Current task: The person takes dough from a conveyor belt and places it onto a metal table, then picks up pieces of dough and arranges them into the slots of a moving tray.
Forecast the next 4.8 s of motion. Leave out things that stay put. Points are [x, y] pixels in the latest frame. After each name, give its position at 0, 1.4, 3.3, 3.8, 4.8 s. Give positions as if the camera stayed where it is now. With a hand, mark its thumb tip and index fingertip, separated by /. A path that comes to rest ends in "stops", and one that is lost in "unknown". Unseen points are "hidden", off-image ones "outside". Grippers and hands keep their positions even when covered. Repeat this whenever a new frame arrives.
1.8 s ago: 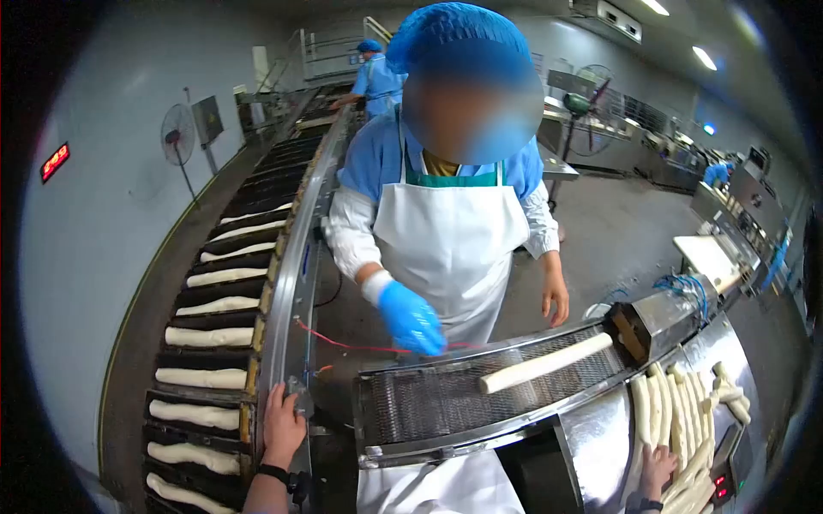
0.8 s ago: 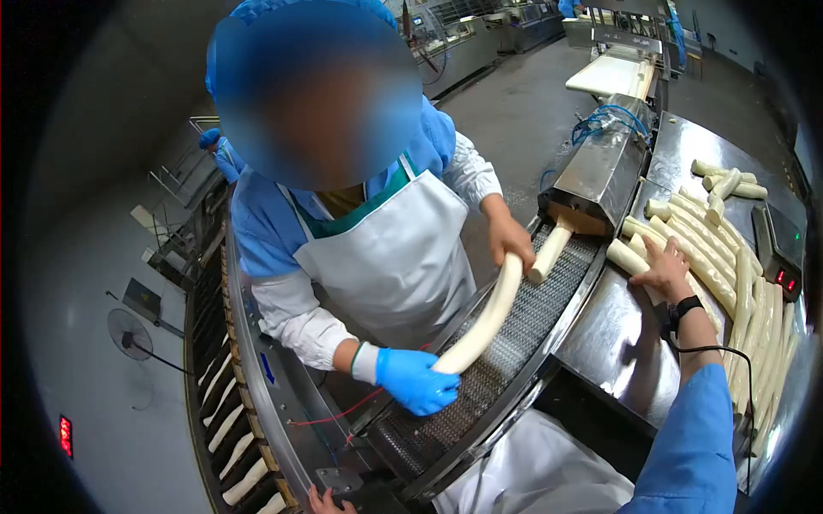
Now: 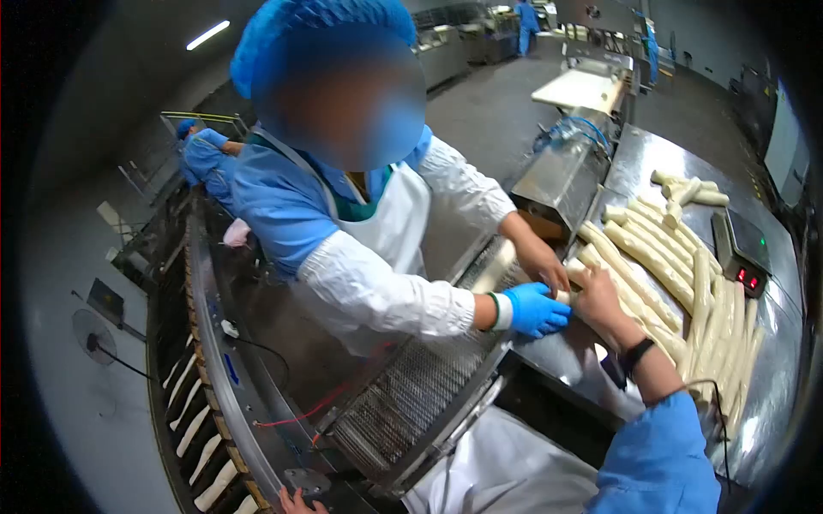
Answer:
long pale dough log: [585, 308] [565, 334] [482, 291] [408, 304] [180, 380]
long pale dough log: hidden hidden [416, 293] [416, 293] [362, 337]
left hand: [309, 496]/[292, 484] [359, 427]/[343, 411] [223, 408]/[220, 402] [214, 415]/[205, 409] [224, 443]/[227, 445]
right hand: [580, 296]/[579, 274] [576, 358]/[577, 323] [554, 331]/[568, 317] [483, 324]/[498, 327] [286, 389]/[280, 379]

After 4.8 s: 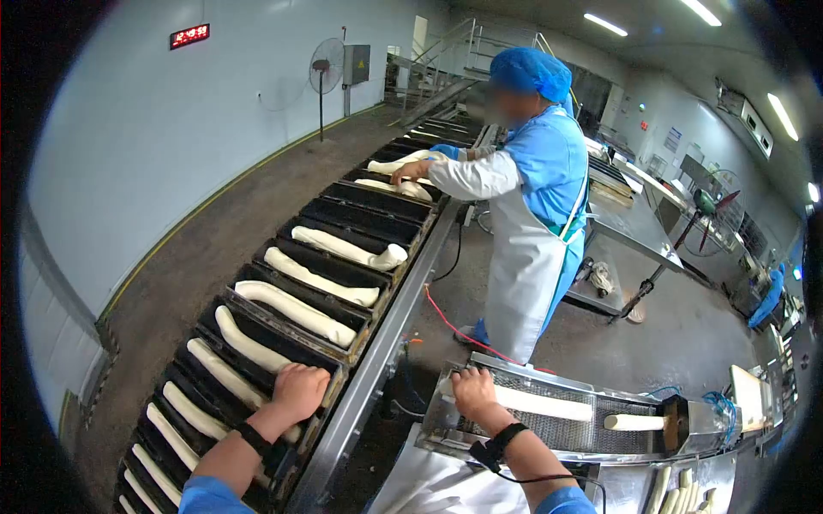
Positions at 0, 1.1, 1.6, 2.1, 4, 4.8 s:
long pale dough log: [350, 249] [350, 249] [350, 249] [275, 353] [240, 305] [240, 305]
long pale dough log: [530, 402] hidden [560, 378] [312, 294] [278, 290] [246, 287]
bent pale dough log: [635, 421] [635, 421] [635, 421] [635, 421] [635, 421] [276, 265]
left hand: [325, 380]/[322, 381] [345, 308]/[314, 307] [285, 338]/[257, 316] [307, 363]/[295, 343] [342, 310]/[332, 277] [302, 227]/[295, 228]
right hand: [455, 395]/[457, 378] [529, 410]/[534, 386] [554, 397]/[559, 382] [536, 375]/[523, 291] [608, 498]/[619, 494] [585, 267]/[573, 252]

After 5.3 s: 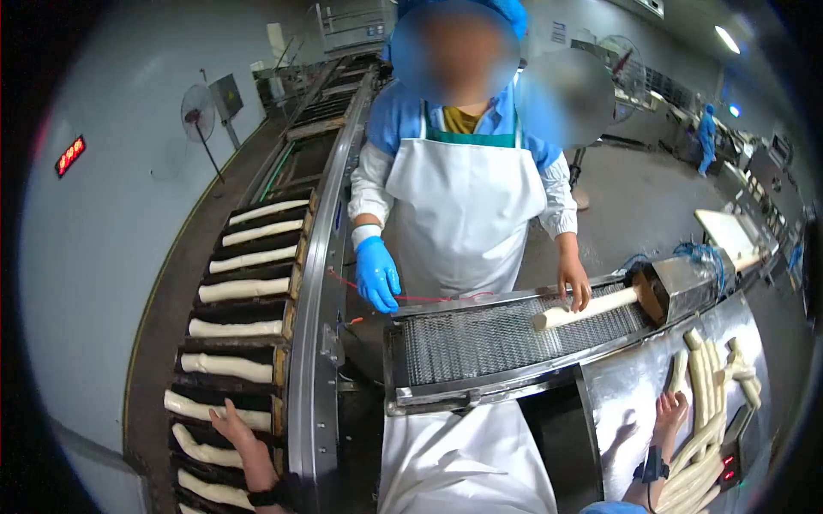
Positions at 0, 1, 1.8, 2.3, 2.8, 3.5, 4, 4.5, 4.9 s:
thick pale dough log: [219, 412] [213, 407] [202, 401] hidden hidden [233, 400] [224, 402] [218, 398] [182, 389]
left hand: [224, 398]/[209, 405] [232, 384]/[210, 401] [228, 374]/[211, 381] unknown
right hand: [681, 393]/[677, 390] [677, 456]/[690, 458] [655, 379]/[662, 375] unknown

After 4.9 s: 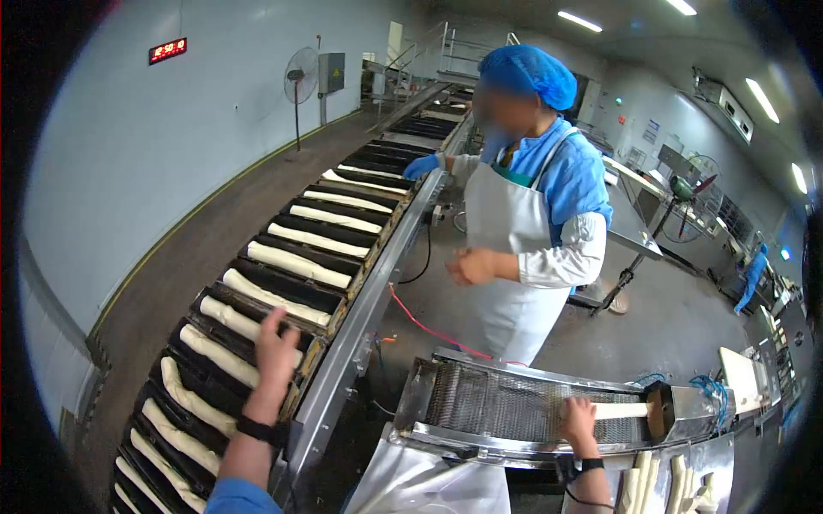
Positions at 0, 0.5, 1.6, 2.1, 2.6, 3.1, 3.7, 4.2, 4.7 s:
long pale dough log: [608, 411] [592, 424] [617, 503] [621, 499] [623, 507] [629, 505] [646, 489] stops
long pale dough log: hidden hidden [686, 394] [686, 394] [686, 394] [686, 394] [579, 390] [598, 437] [617, 497]
left hand: [292, 334]/[280, 313] [355, 378]/[362, 359] [360, 378]/[362, 360] stops
right hand: [567, 416]/[570, 400] [605, 451]/[613, 443] [613, 493]/[646, 484] [616, 490]/[644, 486] [615, 493]/[632, 481] [620, 493]/[635, 488] [494, 399]/[497, 386] [631, 474]/[634, 468] outside/[623, 502]

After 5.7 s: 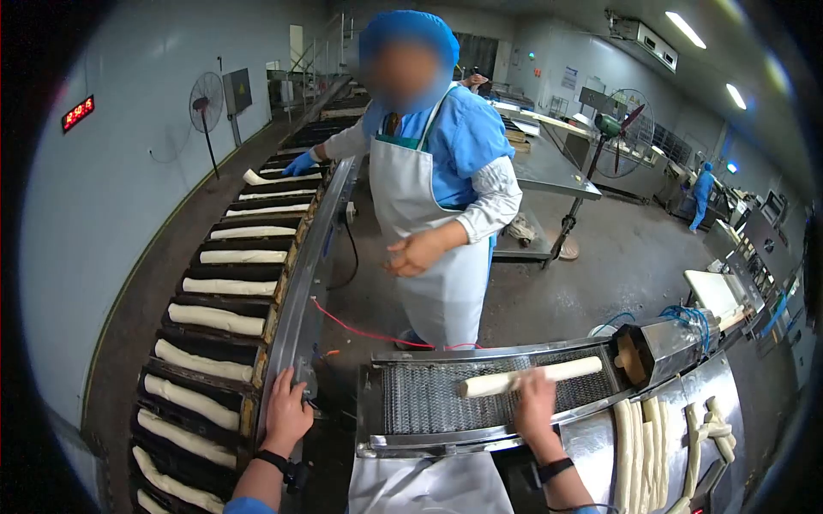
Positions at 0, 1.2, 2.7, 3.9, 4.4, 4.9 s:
long pale dough log: [531, 377] [610, 447] [609, 426] [611, 383] [611, 383] [509, 280]
long pale dough log: hidden [590, 366] [590, 366] [388, 198] [272, 198] [268, 197]
left hand: [303, 404]/[302, 386] [291, 404]/[289, 384] [352, 324]/[349, 304] [376, 166]/[391, 175] unknown
right hand: [524, 404]/[524, 374] [614, 485]/[641, 473] [605, 469]/[623, 454] [608, 419]/[635, 402] unknown

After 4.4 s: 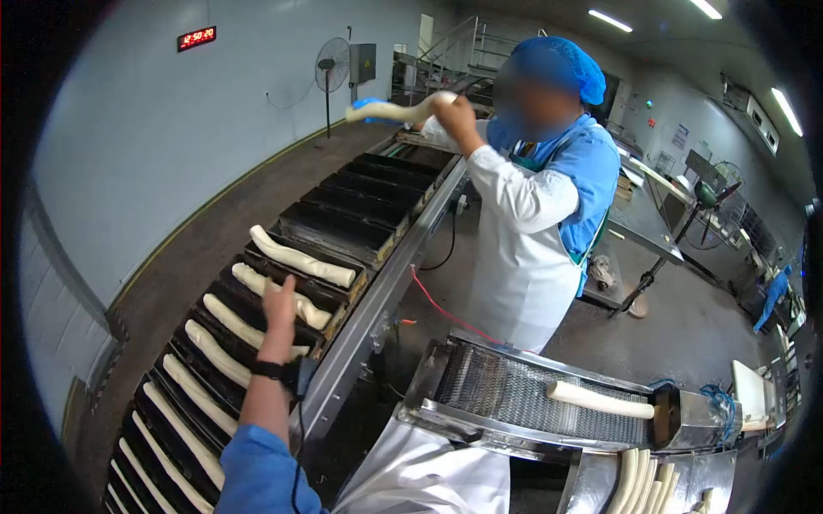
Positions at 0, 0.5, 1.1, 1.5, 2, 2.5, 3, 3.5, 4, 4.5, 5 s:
long pale dough log: [625, 483] [576, 418] [383, 189] [313, 234] stops
long pale dough log: [302, 260] [296, 258] [287, 256] [298, 216] [288, 255] [305, 258] [294, 257] [294, 257] [294, 257] [294, 257] hidden

